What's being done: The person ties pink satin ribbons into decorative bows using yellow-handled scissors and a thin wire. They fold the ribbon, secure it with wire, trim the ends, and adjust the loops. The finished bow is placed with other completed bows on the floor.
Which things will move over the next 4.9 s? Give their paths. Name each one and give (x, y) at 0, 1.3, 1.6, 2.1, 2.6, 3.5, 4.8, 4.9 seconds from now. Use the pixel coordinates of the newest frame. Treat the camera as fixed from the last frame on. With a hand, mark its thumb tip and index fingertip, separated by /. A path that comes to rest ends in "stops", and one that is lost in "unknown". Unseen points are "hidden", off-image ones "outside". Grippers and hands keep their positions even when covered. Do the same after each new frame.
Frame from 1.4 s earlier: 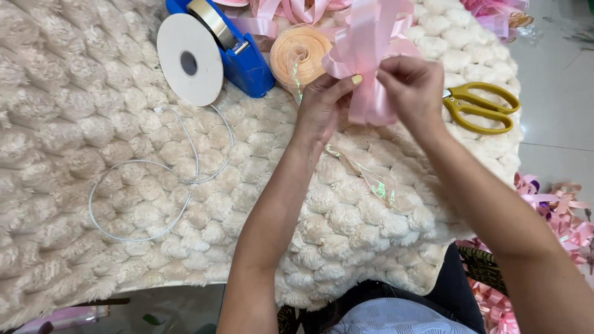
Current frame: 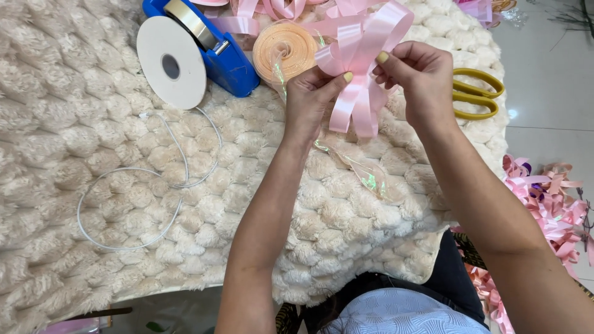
pink satin ribbon bow: (362, 69) (287, 45) (309, 49) (309, 51) (340, 67) (361, 76) (378, 105) (377, 106)
left hand: (350, 77)/(345, 66) (283, 55)/(274, 50) (303, 59)/(299, 57) (304, 59)/(293, 54) (332, 70)/(326, 64) (357, 82)/(351, 72) (370, 107)/(360, 105) (369, 109)/(362, 106)

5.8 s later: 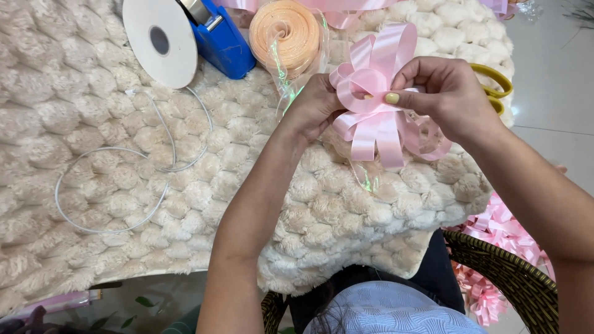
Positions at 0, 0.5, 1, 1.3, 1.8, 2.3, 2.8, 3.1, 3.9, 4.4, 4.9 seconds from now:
pink satin ribbon bow: (376, 98) (380, 109) (373, 116) (374, 107) (324, 47) (346, 56) (338, 52) (336, 55) (357, 90) (368, 125) (374, 133)
left hand: (370, 101)/(367, 89) (376, 115)/(373, 107) (374, 120)/(359, 118) (364, 109)/(365, 95) (319, 54)/(312, 43) (341, 61)/(336, 55) (335, 59)/(332, 45) (331, 57)/(327, 44) (347, 86)/(343, 68) (366, 126)/(374, 107) (372, 140)/(368, 127)
right hand: (387, 100)/(393, 92) (387, 113)/(413, 75) (372, 118)/(411, 87) (413, 95)/(410, 72) (489, 12)/(498, 9) (359, 57)/(346, 46) (355, 41)/(358, 21) (346, 47)/(353, 29) (404, 80)/(413, 83) (397, 121)/(384, 130) (398, 139)/(389, 144)

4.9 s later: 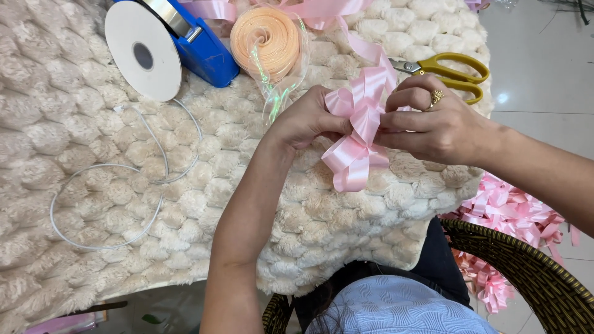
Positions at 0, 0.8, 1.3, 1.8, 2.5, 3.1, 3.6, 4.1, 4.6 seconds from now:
pink satin ribbon bow: (359, 125) (327, 83) (334, 95) (346, 82) (339, 83) (340, 85) (301, 122) (261, 165) (254, 185)
yellow-handled scissors: (444, 72) (444, 72) (444, 72) (444, 72) (444, 72) (444, 72) (437, 74) (413, 176) (326, 199)
left hand: (358, 133)/(353, 121) (330, 88)/(320, 74) (339, 98)/(332, 85) (332, 86)/(331, 72) (335, 91)/(332, 77) (345, 94)/(336, 75) (296, 130)/(295, 114) (279, 162)/(279, 141) (273, 199)/(274, 181)
right hand: (382, 129)/(374, 134) (338, 88)/(335, 78) (345, 100)/(339, 82) (350, 75)/(352, 60) (343, 81)/(349, 73) (349, 83)/(349, 73) (429, 90)/(443, 66) (404, 190)/(391, 192) (357, 190)/(313, 222)

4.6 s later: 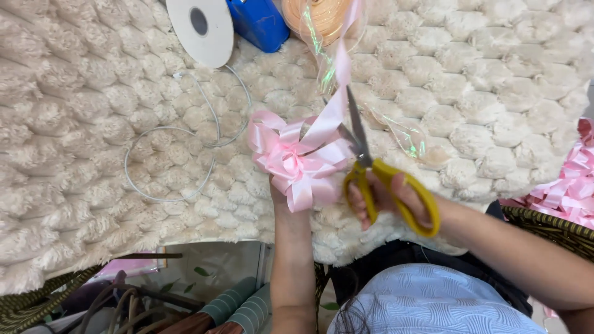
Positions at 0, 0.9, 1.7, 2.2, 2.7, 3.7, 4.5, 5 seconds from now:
pink satin ribbon bow: (297, 160) (305, 167) (307, 168) (356, 177) (374, 152) (382, 281) (319, 195) (320, 198)
yellow-handled scissors: (376, 176) (438, 118) (459, 92) (506, 108) (506, 108) (506, 108) (506, 108) (510, 104)
long loose pink satin ribbon: (351, 23) (351, 23) (351, 23) (351, 23) (392, 29) (447, 106) (478, 40) (459, 28)
left hand: (315, 175)/(317, 157) (319, 181)/(320, 166) (328, 164)/(331, 145) (355, 175)/(363, 148) (373, 165)/(371, 143) (356, 271)/(361, 253) (314, 200)/(319, 182) (313, 207)/(321, 181)
right hand: (410, 170)/(357, 200) (448, 149)/(426, 135) (481, 106)/(472, 91) (407, 83)/(398, 86) (389, 69)/(391, 64) (406, 197)/(390, 205) (485, 72)/(477, 61) (539, 130)/(548, 92)

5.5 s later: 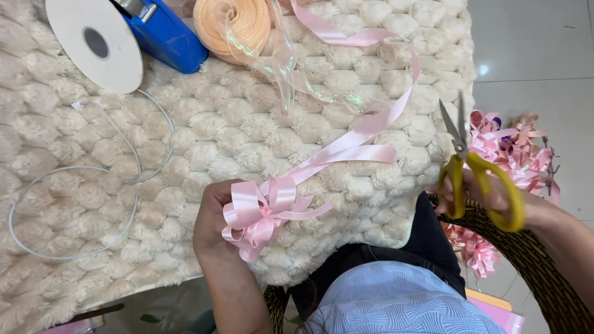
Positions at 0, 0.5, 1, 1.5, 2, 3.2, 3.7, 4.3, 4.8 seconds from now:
pink satin ribbon bow: (262, 215) (258, 215) (260, 216) (260, 211) (279, 172) (351, 88) (354, 93) (354, 98) (357, 103)
yellow-handled scissors: (471, 169) (456, 150) (435, 122) (426, 83) stops
short pink satin ribbon strip: hidden hidden (353, 145) (343, 151) (383, 158) (433, 92) (433, 90) (434, 99) (445, 108)
left hand: (247, 233)/(256, 205) (255, 229)/(255, 212) (244, 235)/(255, 212) (250, 229)/(259, 205) (273, 178)/(283, 156) (354, 92)/(341, 91) (354, 99)/(342, 93) (353, 103)/(346, 95) (353, 108)/(345, 99)
right hand: (473, 196)/(447, 194) (463, 166)/(447, 181) (428, 136)/(424, 134) (379, 167)/(380, 161) (431, 164)/(431, 168) (355, 94)/(374, 105) (375, 106)/(380, 74) (362, 117)/(362, 100) (354, 120)/(354, 122)

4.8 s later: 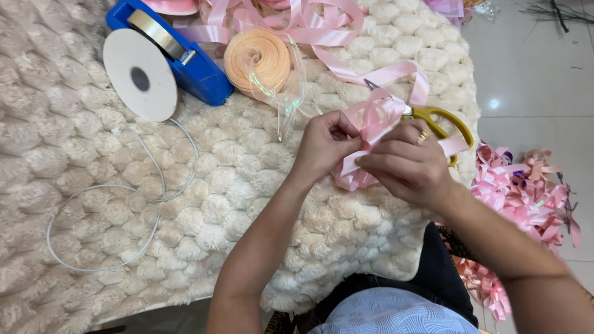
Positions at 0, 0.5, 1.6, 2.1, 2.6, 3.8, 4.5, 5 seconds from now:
pink satin ribbon bow: (369, 137) (360, 133) (357, 153) (365, 153) (367, 155) (358, 165) (364, 144) (366, 150)
short pink satin ribbon strip: (451, 146) (409, 196) (414, 202) (409, 201) (406, 199) (404, 161) (406, 104) (418, 84)
left hand: (365, 142)/(358, 133) (349, 143)/(348, 126) (343, 152)/(351, 132) (348, 151)/(344, 142) (357, 161)/(366, 128) (349, 174)/(352, 153) (353, 149)/(356, 127) (360, 154)/(362, 145)
right hand: (366, 154)/(366, 155) (397, 112)/(390, 122) (388, 131)/(392, 140) (395, 152)/(398, 158) (402, 141)/(376, 150) (368, 134)/(352, 128) (391, 74)/(394, 87) (424, 41)/(439, 58)

